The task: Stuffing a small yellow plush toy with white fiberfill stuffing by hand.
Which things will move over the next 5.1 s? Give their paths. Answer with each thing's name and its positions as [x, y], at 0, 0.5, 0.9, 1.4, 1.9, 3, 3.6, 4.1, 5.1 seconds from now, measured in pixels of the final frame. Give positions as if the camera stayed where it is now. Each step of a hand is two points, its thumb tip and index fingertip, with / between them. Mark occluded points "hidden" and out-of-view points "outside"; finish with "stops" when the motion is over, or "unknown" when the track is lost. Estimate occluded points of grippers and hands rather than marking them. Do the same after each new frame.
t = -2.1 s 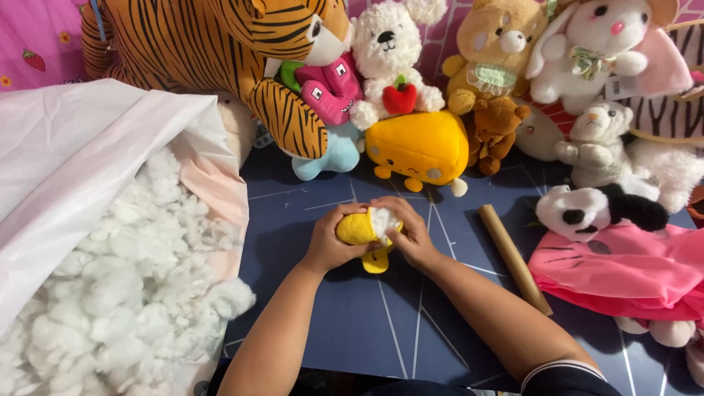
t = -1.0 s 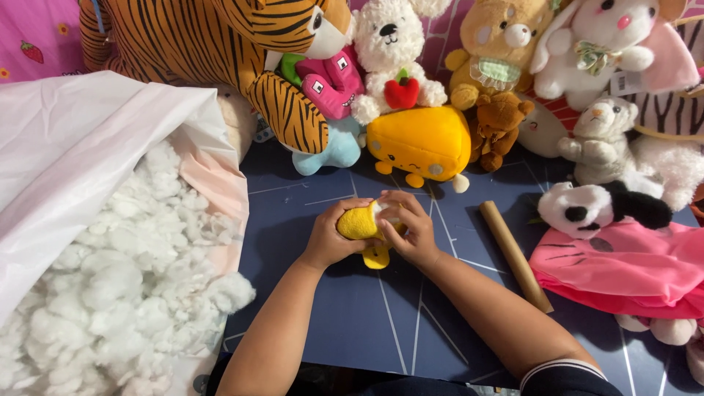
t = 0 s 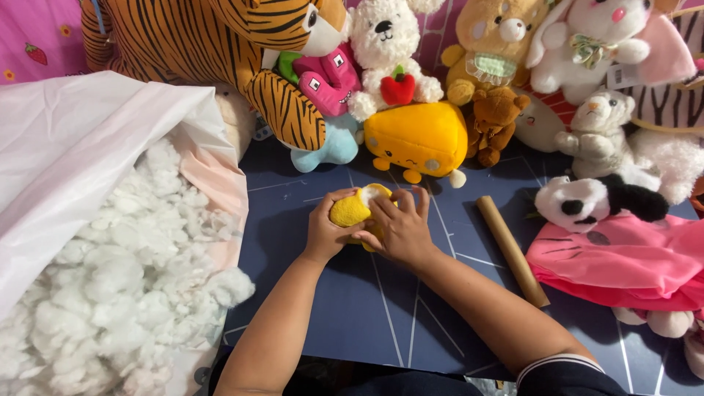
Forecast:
small round yellow plush toy: [356, 213] [360, 220] [360, 223] [369, 220] [365, 221] [358, 235] [360, 232] [358, 230] [358, 240]
left hand: [372, 222]/[354, 195] [379, 227]/[359, 202] [374, 233]/[365, 207] [379, 235]/[365, 202] [378, 234]/[364, 198] [369, 217]/[358, 210] [378, 243]/[371, 199] [368, 212]/[358, 192] [366, 209]/[362, 199]
right hand: [353, 235]/[371, 205] [368, 217]/[368, 202] [356, 230]/[377, 221] [386, 200]/[384, 183] [379, 216]/[374, 196] [358, 241]/[365, 211] [349, 256]/[369, 233] [358, 235]/[364, 209] [350, 242]/[368, 224]

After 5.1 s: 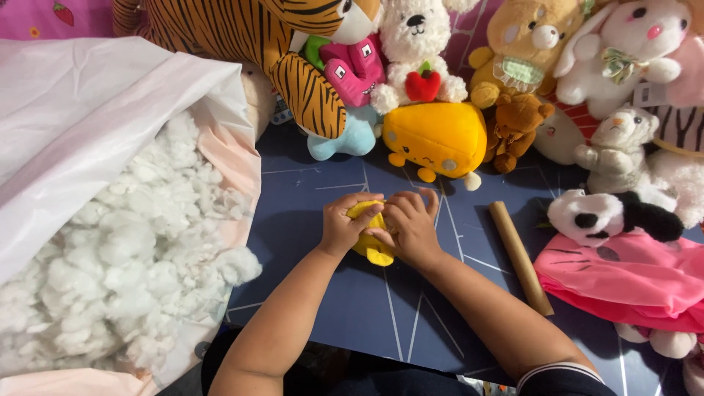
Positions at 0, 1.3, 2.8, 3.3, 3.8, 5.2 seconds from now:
small round yellow plush toy: [372, 231] [372, 221] [375, 205] [380, 199] stops
left hand: [383, 201]/[380, 191] [382, 199]/[374, 191] [378, 217]/[358, 169] [323, 166]/[316, 160] [289, 178]/[274, 163] [292, 171]/[290, 151]
right hand: [364, 233]/[383, 217] [376, 221]/[387, 200] [381, 209]/[400, 178] [392, 194]/[402, 174] [391, 191]/[398, 174] [391, 198]/[403, 174]

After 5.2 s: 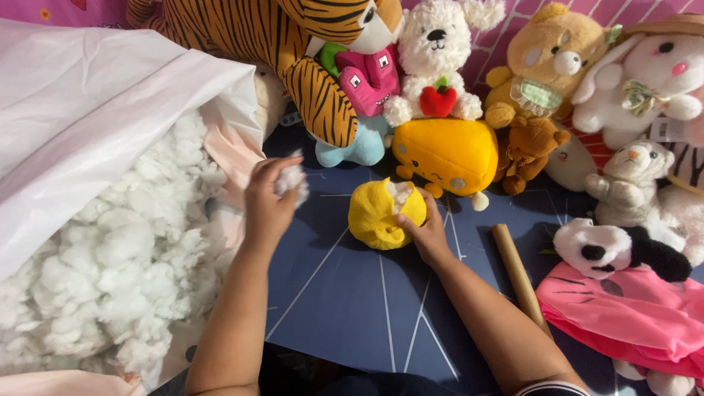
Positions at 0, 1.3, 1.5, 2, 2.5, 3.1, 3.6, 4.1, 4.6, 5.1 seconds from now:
small round yellow plush toy: [385, 213] [367, 231] [370, 232] [379, 232] [376, 233] [378, 237] [376, 237] [381, 248] [367, 244] [369, 248]
small white fiberfill tuft: [290, 181] [311, 187] [318, 187] stops
wispy white fiberfill clump: hidden [389, 213] [393, 215] [406, 216] [406, 229] [402, 230] hidden hidden hidden hidden
left hand: [300, 180]/[299, 160] [325, 180]/[325, 173] [331, 188]/[319, 173] [392, 259]/[385, 194] [388, 249]/[383, 201] [392, 248]/[387, 208] [388, 251]/[386, 211] [398, 263]/[390, 227] [377, 237]/[374, 212] [384, 246]/[383, 219]
right hand: [398, 214]/[411, 189] [378, 250]/[382, 223] [382, 239]/[391, 226] [404, 228]/[408, 230] [400, 231]/[395, 224] [395, 228]/[411, 206] [390, 237]/[387, 241] [400, 248]/[400, 235] [380, 238]/[377, 233] [368, 245]/[379, 214]

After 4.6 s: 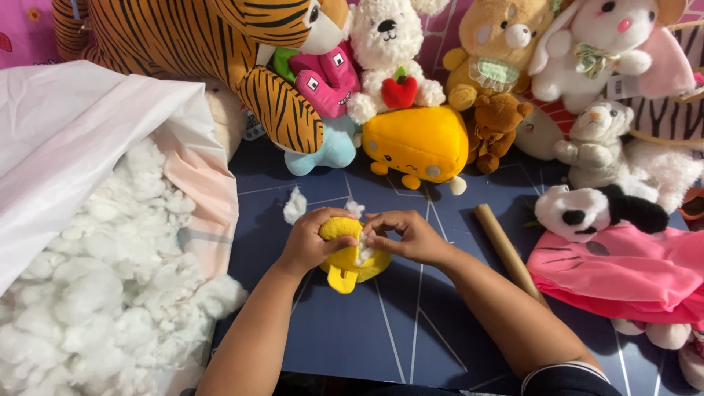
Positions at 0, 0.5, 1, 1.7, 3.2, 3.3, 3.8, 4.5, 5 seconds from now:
small round yellow plush toy: [352, 251] [355, 255] [349, 248] [364, 227] [346, 223] [345, 223] [363, 240] [359, 206] [350, 201]
left hand: [361, 242]/[354, 216] [370, 249]/[364, 222] [362, 235]/[352, 215] [366, 244]/[347, 193] [351, 219]/[326, 187] [349, 221]/[325, 187] [373, 241]/[347, 200] [358, 226]/[341, 200] [359, 216]/[333, 193]
right hand: [364, 242]/[360, 238] [353, 251]/[359, 217] [365, 241]/[366, 210] [386, 231]/[380, 187] [377, 219]/[364, 200] [380, 216]/[364, 200] [359, 249]/[349, 230] [382, 232]/[365, 216] [380, 222]/[358, 204]

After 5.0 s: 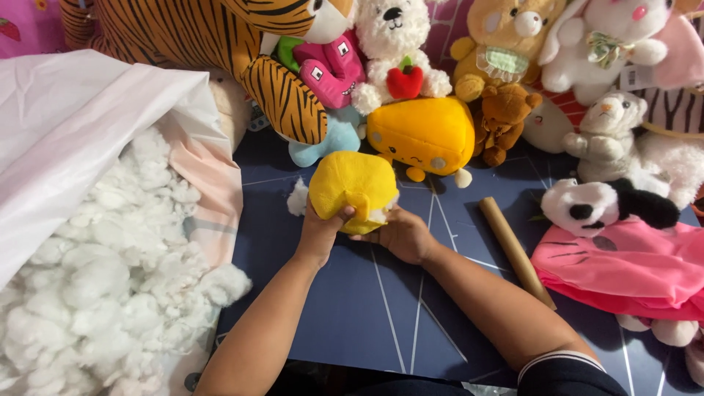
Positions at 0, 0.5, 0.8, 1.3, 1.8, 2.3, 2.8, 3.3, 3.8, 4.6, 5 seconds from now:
small round yellow plush toy: [353, 191] [365, 207] [355, 194] [365, 208] [374, 215] [366, 217] [359, 209] [372, 219] [354, 200] [364, 206] [364, 208]
left hand: [361, 206]/[335, 182] [364, 233]/[339, 175] [364, 219]/[329, 184] [369, 233]/[345, 182] [361, 209]/[354, 203] [369, 219]/[348, 183] [360, 208]/[339, 188] [382, 247]/[350, 186] [367, 218]/[337, 180] [373, 231]/[345, 188] [374, 232]/[345, 189]
right hand: [382, 212]/[361, 194] [372, 226]/[368, 204] [386, 206]/[387, 190] [387, 206]/[386, 198] [383, 215]/[393, 185] [387, 207]/[388, 182] [395, 203]/[379, 173] [377, 222]/[385, 196] [389, 205]/[381, 173] [386, 212]/[385, 177] [384, 216]/[380, 180]

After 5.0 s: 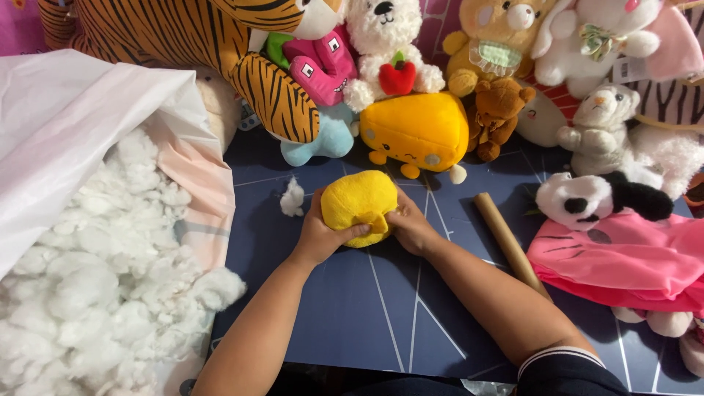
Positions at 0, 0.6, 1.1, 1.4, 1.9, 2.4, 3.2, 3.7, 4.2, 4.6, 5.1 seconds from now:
small round yellow plush toy: [360, 207] [348, 206] [361, 213] [357, 211] [356, 209] [362, 217] [360, 217] [361, 218] [361, 227] stops
left hand: [370, 231]/[340, 188] [350, 221]/[334, 185] [364, 238]/[341, 186] [360, 234]/[341, 187] [364, 219]/[346, 190] [366, 233]/[350, 197] [364, 227]/[350, 199] [368, 222]/[355, 202] [367, 225]/[351, 191] [366, 215]/[352, 199] [370, 239]/[352, 186]
right hand: [380, 215]/[375, 178] [382, 204]/[370, 185] [374, 218]/[379, 192] [383, 201]/[382, 191] [386, 198]/[377, 180] [380, 205]/[384, 187] [391, 197]/[387, 181] [385, 197]/[389, 183] [371, 218]/[370, 183] [378, 208]/[378, 182] [372, 215]/[376, 199]

